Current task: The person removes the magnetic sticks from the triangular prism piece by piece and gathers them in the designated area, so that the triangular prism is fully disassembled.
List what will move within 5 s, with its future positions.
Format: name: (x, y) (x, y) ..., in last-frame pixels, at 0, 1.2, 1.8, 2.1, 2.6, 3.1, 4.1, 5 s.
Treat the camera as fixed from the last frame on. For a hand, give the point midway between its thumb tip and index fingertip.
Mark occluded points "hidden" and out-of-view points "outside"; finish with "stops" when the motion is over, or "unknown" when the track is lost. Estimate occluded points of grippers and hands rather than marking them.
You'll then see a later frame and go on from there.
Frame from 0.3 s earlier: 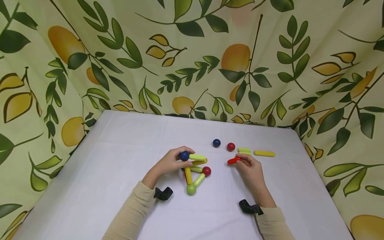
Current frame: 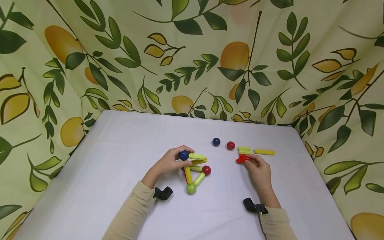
short light green magnetic stick: (197, 157) (197, 157) (197, 157) (197, 157) (196, 156) (197, 154) (242, 159) (247, 164)
right hand: (249, 159) (259, 158) (227, 158) (211, 158) (199, 158) (202, 155) (246, 161) (254, 165)

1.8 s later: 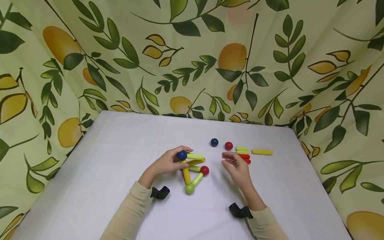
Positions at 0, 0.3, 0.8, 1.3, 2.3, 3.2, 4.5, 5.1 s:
short light green magnetic stick: (194, 157) (194, 157) (195, 156) (196, 154) (240, 159) (245, 164) hidden (244, 165)
right hand: (225, 158) (209, 158) (197, 158) (200, 155) (244, 161) (252, 165) (234, 163) (204, 161)

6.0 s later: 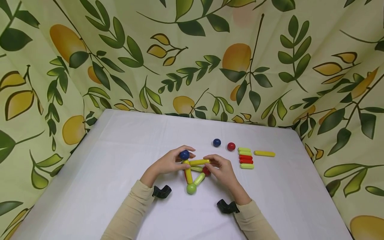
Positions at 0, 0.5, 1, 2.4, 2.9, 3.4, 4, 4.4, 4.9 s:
long yellow magnetic stick: (200, 162) (207, 158) (231, 149) (267, 158) stops
left hand: (194, 159) (194, 160) (194, 160) (194, 160) (194, 159) (189, 162) (196, 168) stops
right hand: (207, 163) (216, 157) (240, 149) (280, 159) (280, 159) (285, 157) (266, 149) (225, 155) (206, 174)

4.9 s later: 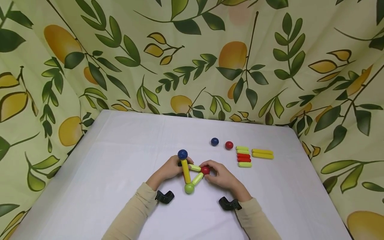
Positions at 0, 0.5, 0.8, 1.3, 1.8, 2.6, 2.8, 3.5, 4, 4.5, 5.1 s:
red magnetic ball: (205, 170) (205, 170) (206, 171) (211, 163) (219, 153) (219, 149) stops
right hand: (204, 173) (204, 174) (204, 174) (210, 164) (218, 153) (221, 149) (221, 147) (198, 152) (184, 154) (184, 154) (187, 151)

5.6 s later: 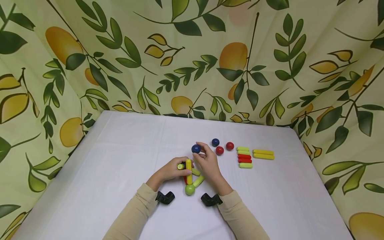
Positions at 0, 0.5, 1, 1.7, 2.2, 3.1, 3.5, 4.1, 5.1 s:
blue magnetic ball: (196, 149) (204, 148) stops
short light green magnetic stick: (181, 166) (181, 166) (181, 166) (181, 166) (181, 166) (181, 166) (183, 161) (185, 158) (185, 158)
left hand: (194, 171) (193, 172) (189, 170) (192, 167) (191, 165) (191, 164) stops
right hand: (196, 149) (204, 148) (206, 146) (207, 146) (198, 149) (181, 163) (182, 162) (184, 158) (187, 155)

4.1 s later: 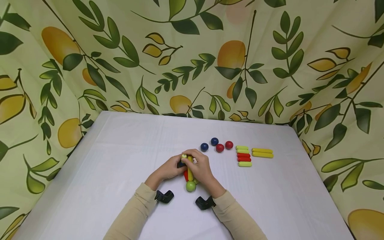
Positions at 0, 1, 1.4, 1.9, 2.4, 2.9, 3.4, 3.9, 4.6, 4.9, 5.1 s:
short light green magnetic stick: (184, 158) (184, 157) (191, 149) (224, 154) (241, 163) (244, 167) stops
right hand: (183, 158) (186, 155) (196, 148) (230, 154) (248, 163) (252, 167) (254, 168) (250, 164) (201, 159) (192, 160) (191, 160)

